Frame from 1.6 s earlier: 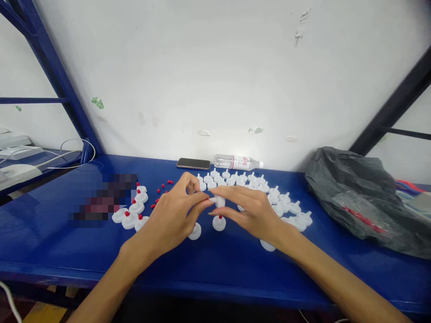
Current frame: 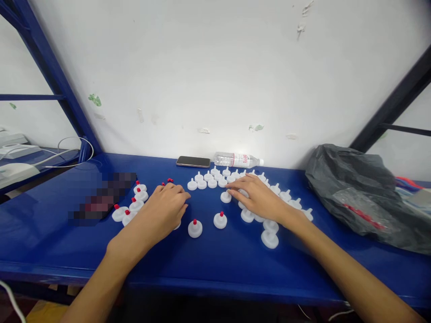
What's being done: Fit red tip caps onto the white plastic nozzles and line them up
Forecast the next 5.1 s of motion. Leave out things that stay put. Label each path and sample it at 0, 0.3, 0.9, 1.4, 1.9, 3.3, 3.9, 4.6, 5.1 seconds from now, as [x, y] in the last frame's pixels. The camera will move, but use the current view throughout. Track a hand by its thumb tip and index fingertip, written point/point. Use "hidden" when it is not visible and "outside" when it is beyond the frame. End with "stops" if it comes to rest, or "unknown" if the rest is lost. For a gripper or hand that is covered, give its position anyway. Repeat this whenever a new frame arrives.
white plastic nozzle: [226, 196] [226, 200] [221, 202] [221, 201] [221, 197] [221, 197] [219, 187] [224, 189] [229, 186]
left hand: [185, 202]/[188, 203] [183, 203]/[185, 209] [204, 198]/[206, 196] [211, 201]/[212, 204] [210, 198]/[211, 200] [196, 196]/[198, 211] [208, 195]/[200, 215] [212, 200]/[214, 205] [183, 190]/[184, 195]
right hand: [230, 192]/[224, 189] [228, 195]/[227, 197] [219, 201]/[215, 202] [214, 211]/[213, 199] [218, 208]/[210, 189] [215, 209]/[218, 204] [218, 201]/[218, 174] [218, 199]/[214, 184] [222, 190]/[225, 190]

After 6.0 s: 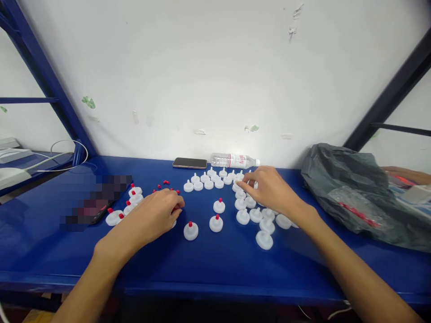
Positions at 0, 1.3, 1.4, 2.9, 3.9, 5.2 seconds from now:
white plastic nozzle: [240, 184] [229, 186] [224, 193] [221, 193] [228, 185] [233, 182]
red tip cap: hidden [198, 191] [199, 190] [215, 197] hidden hidden
left hand: [179, 207]/[183, 213] [190, 196]/[200, 195] [194, 194]/[201, 190] [205, 201]/[218, 193] [181, 190]/[187, 186] [184, 185]/[188, 183]
right hand: [238, 184]/[243, 191] [226, 189]/[222, 185] [217, 201]/[216, 186] [214, 205]/[214, 177] [220, 198]/[225, 183] [225, 185]/[229, 189]

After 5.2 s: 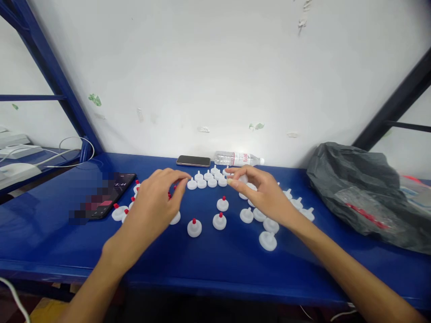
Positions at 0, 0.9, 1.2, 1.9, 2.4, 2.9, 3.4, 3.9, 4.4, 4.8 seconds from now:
white plastic nozzle: [237, 180] [232, 197] [230, 200] stops
white plastic nozzle: [201, 183] [201, 183] [201, 183] [200, 182] [196, 181] [208, 196] [208, 192] [208, 186] [210, 190] [212, 183]
red tip cap: hidden hidden hidden [179, 188] [179, 183] [195, 192] [197, 191] [199, 187] [201, 182] [203, 178]
left hand: [188, 182]/[192, 181] [176, 201]/[179, 208] [175, 204]/[176, 213] [175, 187]/[178, 190] [178, 184]/[184, 185] [194, 193]/[199, 194] [195, 193]/[201, 192] [197, 190]/[207, 188] [200, 195]/[211, 187] [178, 195]/[186, 199]
right hand: [230, 183]/[233, 187] [232, 184]/[232, 191] [229, 187]/[228, 194] [197, 179]/[197, 177] [198, 176]/[199, 177] [198, 208]/[207, 194] [198, 202]/[206, 192] [198, 193]/[201, 175] [202, 198]/[202, 175] [206, 186]/[205, 188]

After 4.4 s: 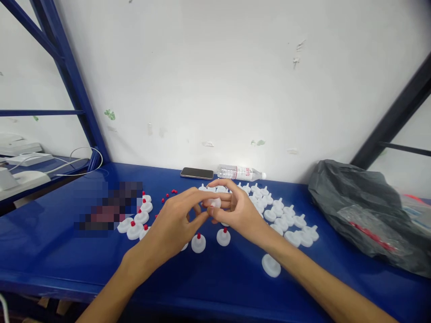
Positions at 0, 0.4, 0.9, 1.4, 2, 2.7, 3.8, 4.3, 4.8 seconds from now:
white plastic nozzle: [215, 204] [218, 197] [212, 210] [211, 216] stops
white plastic nozzle: hidden hidden hidden hidden [199, 191] [197, 205] [202, 204] [219, 194] [218, 207]
red tip cap: [207, 196] [209, 192] [211, 201] [213, 208] stops
left hand: [206, 209]/[218, 202] [184, 208]/[192, 212] [181, 225]/[187, 235] [185, 222]/[187, 232] [189, 202]/[198, 200] [201, 202]/[206, 202] [206, 208]/[216, 202] [180, 205]/[184, 212] [178, 216]/[175, 224]
right hand: [209, 212]/[209, 189] [212, 200]/[211, 202] [207, 209]/[206, 209] [215, 201]/[212, 201] [207, 190]/[205, 190] [203, 209]/[204, 196] [205, 208]/[208, 183] [219, 187]/[221, 190] [223, 195]/[222, 197]

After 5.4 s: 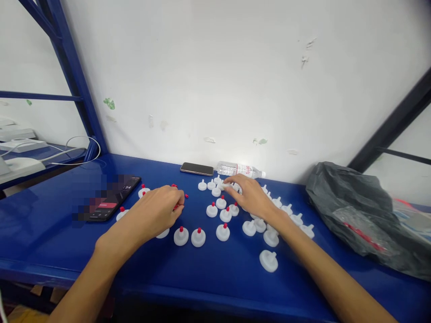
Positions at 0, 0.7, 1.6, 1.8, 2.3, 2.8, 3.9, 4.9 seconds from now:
white plastic nozzle: [226, 188] [210, 194] [215, 191] [213, 193] [214, 198] [217, 186] [230, 196] [230, 196]
red tip cap: hidden [199, 189] [201, 190] [202, 189] [204, 188] [206, 186] [232, 190] [232, 190]
left hand: [178, 204]/[178, 212] [201, 191]/[201, 191] [202, 193]/[197, 204] [202, 192]/[194, 210] [205, 197]/[191, 222] [201, 191]/[189, 209] [185, 187]/[180, 149] [182, 199]/[186, 207]
right hand: [226, 187]/[224, 188] [217, 202]/[206, 205] [216, 200]/[210, 183] [213, 202]/[206, 183] [213, 205]/[205, 187] [218, 193]/[209, 177] [233, 184]/[232, 187] [239, 181]/[232, 183]

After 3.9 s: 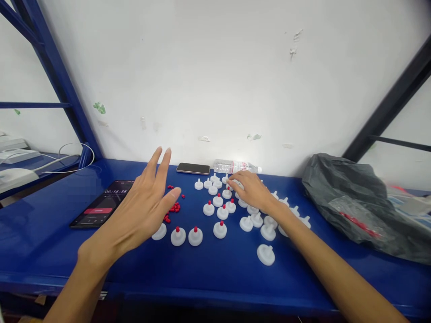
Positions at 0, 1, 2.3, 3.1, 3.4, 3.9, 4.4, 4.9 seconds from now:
white plastic nozzle: hidden hidden [207, 217] [204, 198] [210, 195] [210, 202] [209, 196] [207, 196]
red tip cap: hidden hidden hidden [189, 202] [193, 196] [199, 199] [198, 196] hidden
left hand: [178, 187]/[170, 151] [177, 200]/[181, 207] [176, 210]/[179, 216] [190, 204]/[193, 205] [193, 199]/[198, 198] [201, 200]/[202, 200] [198, 198]/[197, 197] [195, 197]/[193, 210]
right hand: [229, 182]/[228, 185] [235, 179]/[228, 181] [206, 217]/[202, 215] [206, 198]/[208, 199] [205, 200]/[203, 196] [202, 211]/[203, 188] [204, 208]/[201, 184] [201, 209]/[199, 187]

